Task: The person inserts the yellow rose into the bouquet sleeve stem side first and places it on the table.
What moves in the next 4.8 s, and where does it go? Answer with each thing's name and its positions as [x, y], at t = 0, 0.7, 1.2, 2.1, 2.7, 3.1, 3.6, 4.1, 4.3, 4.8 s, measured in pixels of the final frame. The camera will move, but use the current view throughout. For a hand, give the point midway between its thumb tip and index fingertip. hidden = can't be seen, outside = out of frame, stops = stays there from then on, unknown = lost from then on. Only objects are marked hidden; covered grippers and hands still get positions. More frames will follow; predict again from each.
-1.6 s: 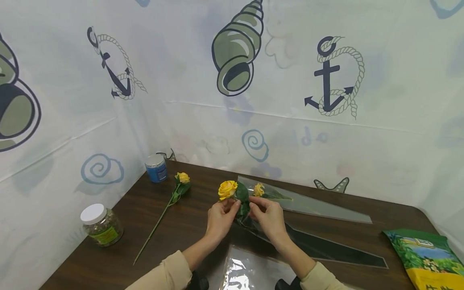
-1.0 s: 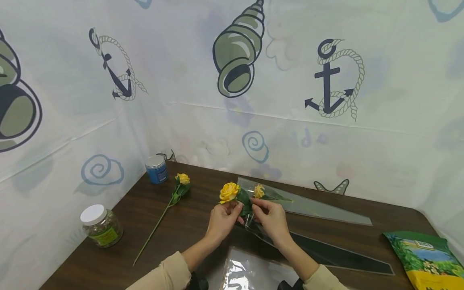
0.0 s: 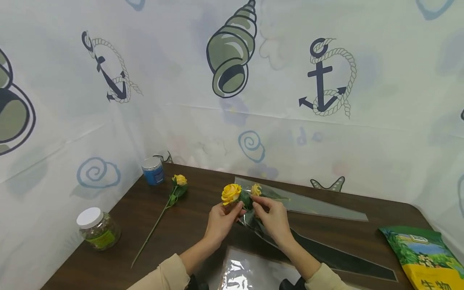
yellow rose: [246, 205] [248, 208] [254, 212] [260, 213] [264, 218] [265, 221] [267, 223] [267, 227] stops
black bouquet sleeve: [310, 248] [311, 246] [307, 232] [316, 241] [309, 237] [306, 233] [304, 234] stops
left hand: [237, 203] [229, 196] [234, 200] [238, 209] [238, 215] [241, 220] [238, 222] [240, 226] [241, 224] [240, 216]
right hand: [246, 200] [248, 199] [250, 198] [263, 209] [274, 227] [277, 225] [278, 225] [279, 232] stops

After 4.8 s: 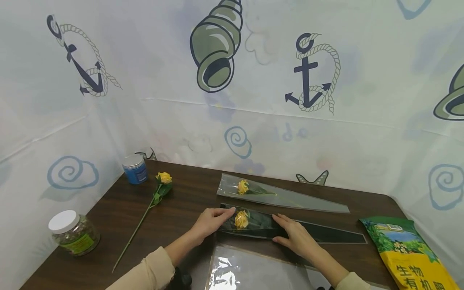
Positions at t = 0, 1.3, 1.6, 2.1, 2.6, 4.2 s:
pale pink bouquet sleeve: [279, 275] [279, 275] [279, 275] [282, 271] [276, 269] [277, 259]
left hand: [228, 213] [197, 230] [193, 254] [201, 264] [214, 270] [214, 251]
right hand: [266, 227] [271, 222] [235, 252] [216, 270] [218, 262] [224, 246]

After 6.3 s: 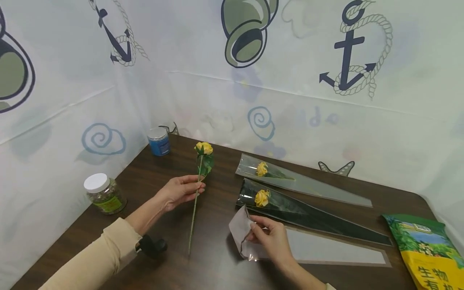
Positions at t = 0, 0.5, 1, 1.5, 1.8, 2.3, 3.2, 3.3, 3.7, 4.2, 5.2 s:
yellow rose: [199, 179] [207, 166] [206, 174] [208, 178] [220, 193] [222, 193] [225, 197] [229, 199] [231, 203] [233, 207] [236, 207]
pale pink bouquet sleeve: [307, 248] [305, 248] [303, 248] [302, 244] [300, 259] [300, 260] [299, 259] [300, 258] [301, 255] [304, 255] [309, 252]
left hand: [195, 181] [205, 169] [205, 177] [208, 184] [219, 198] [218, 190] [223, 194] [227, 197] [224, 195] [225, 201] [228, 196]
right hand: [244, 221] [243, 220] [242, 219] [240, 216] [237, 210] [237, 207] [237, 203] [237, 202] [239, 202] [240, 202] [245, 200]

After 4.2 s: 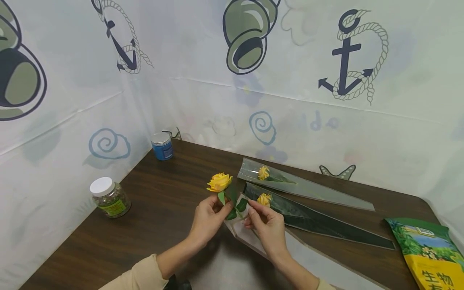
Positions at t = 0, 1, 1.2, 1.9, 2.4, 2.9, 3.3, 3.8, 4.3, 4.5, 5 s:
yellow rose: [235, 209] [238, 209] [240, 210] [243, 211] [247, 215] [248, 216] [251, 219] [256, 223] [259, 226] [261, 226] [263, 230]
pale pink bouquet sleeve: [305, 257] [310, 253] [310, 253] [312, 252] [313, 249] [312, 250] [312, 246] [312, 246] [313, 247] [313, 248] [314, 252]
left hand: [227, 203] [230, 199] [232, 201] [234, 199] [238, 204] [232, 200] [234, 206] [237, 209] [238, 209] [237, 211] [241, 219]
right hand: [242, 204] [247, 203] [247, 202] [248, 202] [249, 203] [249, 204] stops

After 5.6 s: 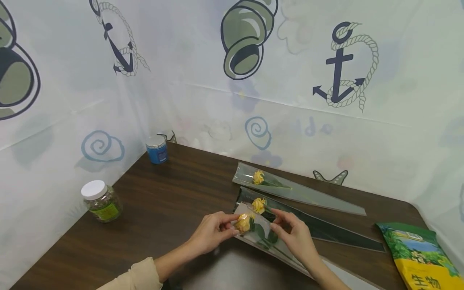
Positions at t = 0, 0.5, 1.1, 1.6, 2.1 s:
yellow rose: [261, 236] [262, 245] [261, 247] [263, 250] [265, 248]
left hand: [233, 224] [231, 233] [234, 227] [233, 232] unknown
right hand: [263, 219] [278, 256] stops

